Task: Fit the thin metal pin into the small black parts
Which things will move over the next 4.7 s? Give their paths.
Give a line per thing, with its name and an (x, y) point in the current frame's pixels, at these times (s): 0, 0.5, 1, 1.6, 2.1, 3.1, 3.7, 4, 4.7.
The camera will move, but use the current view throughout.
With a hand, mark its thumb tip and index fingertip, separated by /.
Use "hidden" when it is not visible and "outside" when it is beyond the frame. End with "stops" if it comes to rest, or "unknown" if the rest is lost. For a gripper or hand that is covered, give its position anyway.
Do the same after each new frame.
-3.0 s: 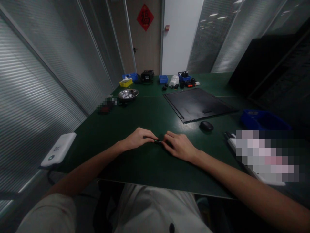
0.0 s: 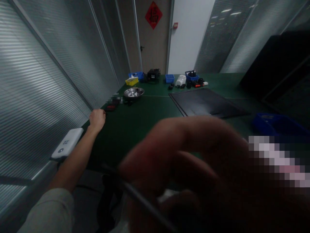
thin metal pin tool: (149, 157) (173, 133) (169, 142) stops
small black part: hidden (129, 119) (165, 140) (165, 143) (165, 143) (162, 140) (129, 115) hidden hidden

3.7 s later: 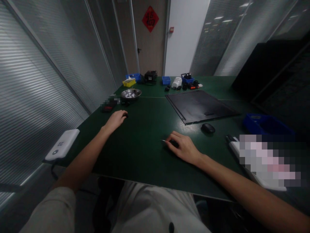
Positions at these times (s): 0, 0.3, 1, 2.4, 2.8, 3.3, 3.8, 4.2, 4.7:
left hand: (125, 118)/(127, 115) (107, 115)/(109, 113) (104, 114)/(107, 113) (160, 141)/(160, 139) (160, 143)/(163, 140) (160, 143)/(163, 140) (160, 144)/(163, 140) (160, 143)/(163, 140) (159, 137)/(161, 134)

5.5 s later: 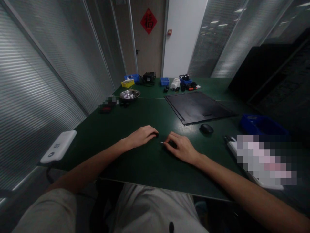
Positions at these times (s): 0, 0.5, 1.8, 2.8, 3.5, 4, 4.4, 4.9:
small black part: hidden hidden hidden hidden (154, 133) (159, 143) stops
left hand: (155, 136)/(159, 134) (111, 115)/(113, 113) (105, 115)/(109, 113) (106, 114)/(106, 115) (150, 134)/(151, 133) (157, 148)/(160, 142) stops

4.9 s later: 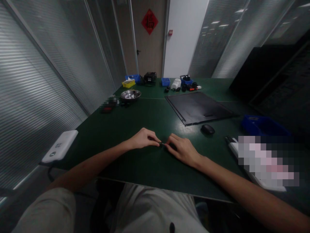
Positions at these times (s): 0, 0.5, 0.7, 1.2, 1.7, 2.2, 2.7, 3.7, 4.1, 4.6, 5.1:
left hand: (160, 147)/(161, 143) (160, 147)/(162, 143) (160, 147)/(163, 143) (158, 139)/(161, 138) (159, 147)/(163, 144) (156, 140)/(161, 137) (110, 115)/(111, 112) (102, 114)/(104, 113) stops

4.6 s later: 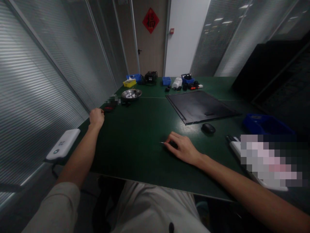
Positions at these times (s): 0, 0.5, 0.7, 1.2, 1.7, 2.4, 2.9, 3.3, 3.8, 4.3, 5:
small black part: hidden hidden hidden hidden hidden hidden (150, 131) (161, 144) (161, 145) (160, 144) (159, 142)

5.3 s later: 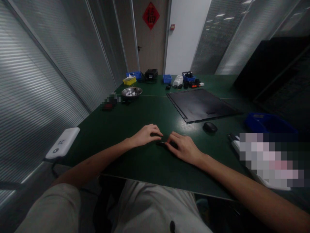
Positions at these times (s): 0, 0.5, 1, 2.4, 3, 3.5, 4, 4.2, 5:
small black part: hidden hidden hidden hidden hidden hidden hidden (128, 111) (164, 143)
left hand: (161, 139)/(164, 136) (160, 144)/(163, 143) (159, 143)/(161, 141) (103, 113)/(105, 112) (103, 113)/(105, 113) (103, 113)/(104, 114) (107, 112)/(107, 113) (127, 112)/(127, 111) (162, 146)/(164, 143)

